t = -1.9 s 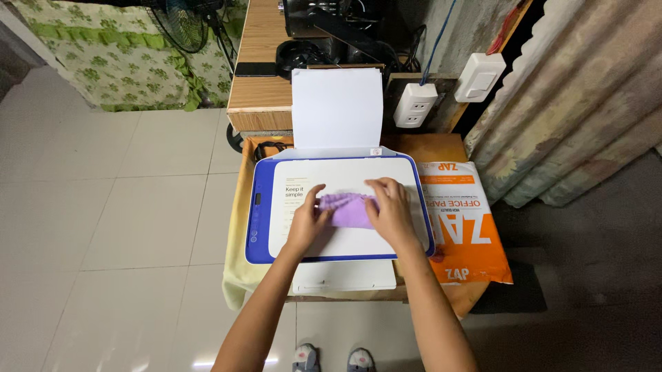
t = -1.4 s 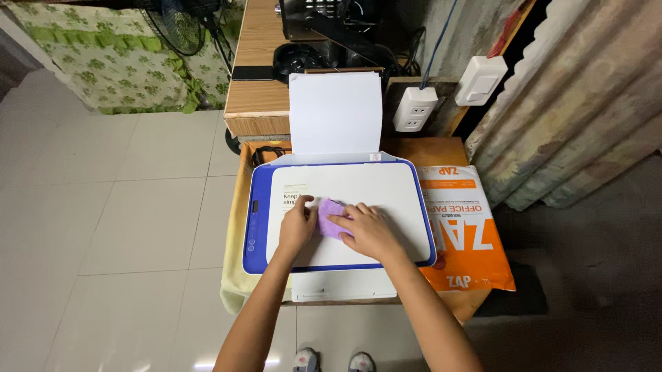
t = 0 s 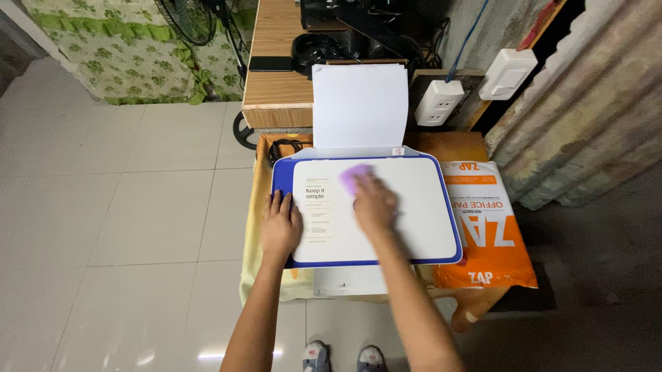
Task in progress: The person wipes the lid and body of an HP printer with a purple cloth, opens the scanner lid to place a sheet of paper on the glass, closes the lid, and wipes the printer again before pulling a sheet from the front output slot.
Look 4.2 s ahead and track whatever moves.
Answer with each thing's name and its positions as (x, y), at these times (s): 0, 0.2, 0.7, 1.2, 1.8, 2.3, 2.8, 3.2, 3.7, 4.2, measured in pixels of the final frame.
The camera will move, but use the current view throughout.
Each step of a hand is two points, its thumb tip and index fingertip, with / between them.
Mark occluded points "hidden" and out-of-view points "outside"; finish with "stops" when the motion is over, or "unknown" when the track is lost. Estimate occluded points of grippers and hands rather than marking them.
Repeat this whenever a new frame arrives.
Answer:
purple cloth: (358, 181) (429, 194) (360, 223) (339, 247) (409, 276) (326, 276) (396, 263) (330, 276) (395, 262) (318, 268)
left hand: (295, 208)/(287, 195) (294, 209)/(287, 196) (294, 208)/(289, 197) (294, 216)/(287, 201) (312, 242)/(297, 223) (311, 241)/(297, 222) stops
right hand: (361, 196)/(355, 177) (418, 206)/(427, 186) (349, 243)/(356, 219) (341, 270)/(334, 246) (400, 291)/(412, 274) (332, 298)/(323, 281) (391, 273)/(399, 252) (335, 301)/(331, 282) (391, 269)/(398, 254) (326, 283)/(326, 276)

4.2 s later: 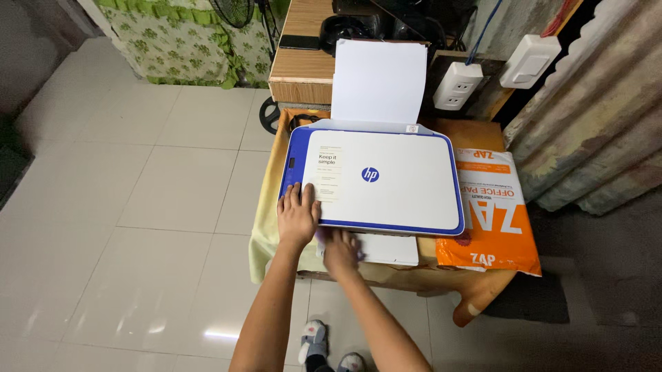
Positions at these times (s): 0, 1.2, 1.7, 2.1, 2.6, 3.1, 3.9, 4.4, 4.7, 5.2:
purple cloth: (323, 238) (289, 183) (298, 131) (301, 147) (403, 174) (385, 145) (396, 138) (422, 151) (355, 159) (392, 185)
left hand: (316, 202)/(307, 184) (259, 184)/(260, 174) (259, 180)/(262, 174) (277, 157)/(277, 147) (316, 166)/(314, 150) (322, 178)/(319, 157) (320, 172)/(317, 160) (316, 168)/(313, 155) stops
right hand: (329, 252)/(330, 247) (279, 208)/(283, 179) (294, 142)/(299, 121) (295, 163)/(296, 145) (400, 181)/(404, 160) (375, 156)/(386, 136) (395, 150)/(387, 133) (416, 160)/(419, 143) (344, 176)/(343, 156) (388, 202)/(379, 178)

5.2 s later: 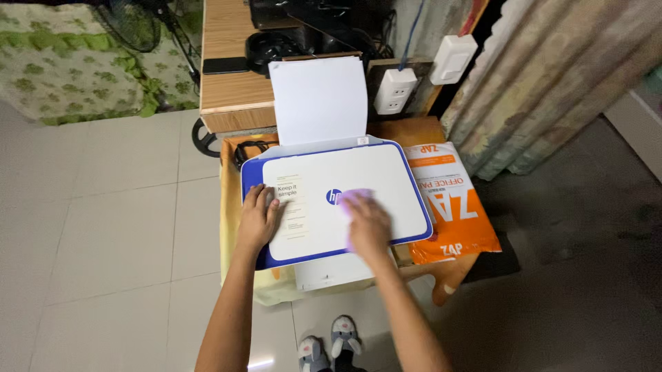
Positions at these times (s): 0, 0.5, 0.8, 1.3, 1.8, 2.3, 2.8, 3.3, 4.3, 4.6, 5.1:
purple cloth: (356, 202) (406, 207) (401, 194) (389, 158) (394, 157) (416, 198) (385, 194) (301, 205) stops
left hand: (276, 201)/(267, 188) (277, 202)/(269, 190) (278, 202)/(270, 189) (281, 203)/(274, 191) (282, 203)/(274, 192) (281, 202)/(274, 191) (278, 203)/(271, 191) (234, 213)/(236, 206) (252, 243)/(245, 222) (253, 242)/(246, 222) (251, 261)/(245, 239)
right hand: (356, 219)/(342, 198) (404, 217)/(405, 195) (403, 201)/(402, 180) (393, 160)/(387, 143) (400, 153)/(391, 141) (421, 204)/(416, 186) (377, 210)/(373, 190) (303, 224)/(285, 210) stops

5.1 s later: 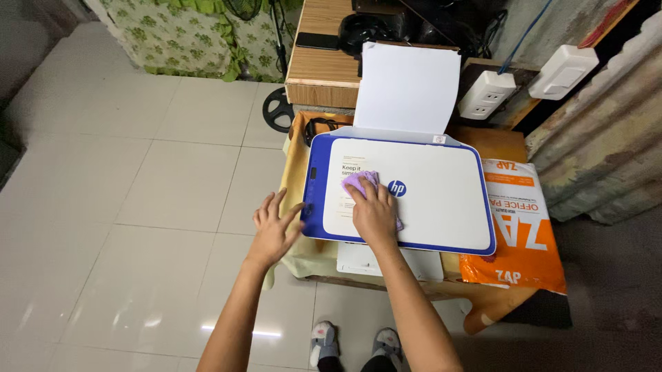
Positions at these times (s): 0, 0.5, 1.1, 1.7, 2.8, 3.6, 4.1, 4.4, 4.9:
purple cloth: (363, 185) (363, 185) (363, 185) (362, 185) (379, 196) (379, 196) (379, 196) (379, 196) (342, 197)
left hand: (303, 227)/(303, 205) (325, 242)/(308, 208) (319, 234)/(298, 197) (329, 224)/(309, 194) (326, 238)/(299, 203) (293, 194)/(296, 181) (293, 198)/(288, 182) (297, 197)/(290, 183) (298, 198)/(299, 186)
right hand: (358, 204)/(347, 185) (359, 206)/(347, 186) (358, 205)/(347, 185) (358, 205)/(347, 184) (325, 207)/(314, 200) (329, 196)/(322, 184) (325, 196)/(312, 181) (323, 194)/(313, 177) (337, 218)/(332, 194)

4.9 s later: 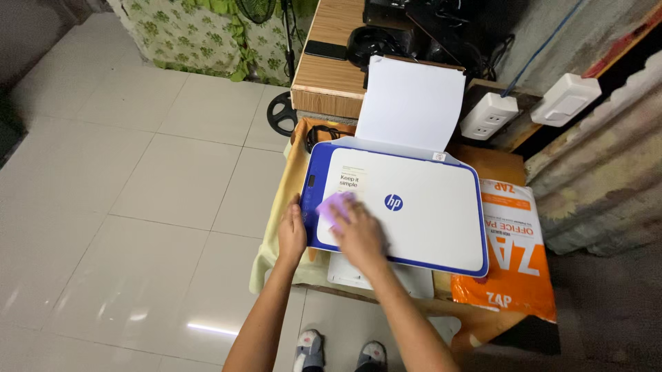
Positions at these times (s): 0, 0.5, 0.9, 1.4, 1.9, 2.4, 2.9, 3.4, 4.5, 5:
purple cloth: (338, 208) (322, 172) (328, 150) (316, 195) (348, 210) (460, 200) (355, 165) (356, 169) (385, 222) (464, 219)
left hand: (294, 205)/(296, 194) (299, 204)/(300, 194) (297, 201)/(298, 192) (291, 204)/(285, 191) (329, 197)/(325, 189) (360, 209)/(349, 193) (360, 205)/(342, 184) (354, 203)/(336, 187) stops
right hand: (331, 229)/(329, 204) (321, 182)/(316, 166) (323, 160)/(323, 143) (314, 209)/(306, 193) (348, 234)/(340, 214) (455, 206)/(466, 188) (349, 177)/(346, 160) (357, 182)/(351, 162) (385, 241)/(383, 217) (454, 229)/(466, 208)

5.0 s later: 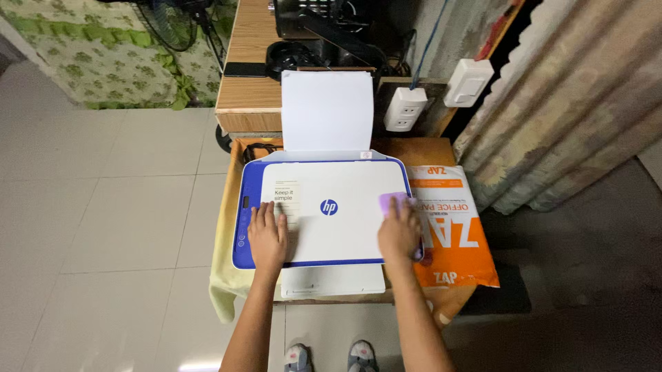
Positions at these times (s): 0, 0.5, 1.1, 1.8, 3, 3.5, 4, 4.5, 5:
purple cloth: (395, 207) (288, 205) (331, 169) (372, 202) (400, 231) (402, 235) (422, 237) (449, 163) (426, 187)
white HP scanner lid: (337, 210) (337, 210) (337, 210) (337, 210) (337, 210) (338, 211) (335, 207) (334, 145) (324, 113)
left hand: (282, 216)/(270, 203) (277, 217)/(266, 202) (280, 217)/(266, 205) (285, 216)/(270, 204) (283, 235)/(267, 219) (285, 246)/(274, 228) (270, 231)/(263, 219) (233, 151)/(228, 125) (255, 98)/(237, 81)
right hand: (386, 218)/(394, 196) (279, 222)/(275, 203) (332, 180)/(328, 161) (364, 214)/(367, 192) (390, 245)/(403, 223) (392, 247)/(402, 226) (422, 228)/(432, 213) (463, 153)/(471, 140) (432, 178)/(439, 166)

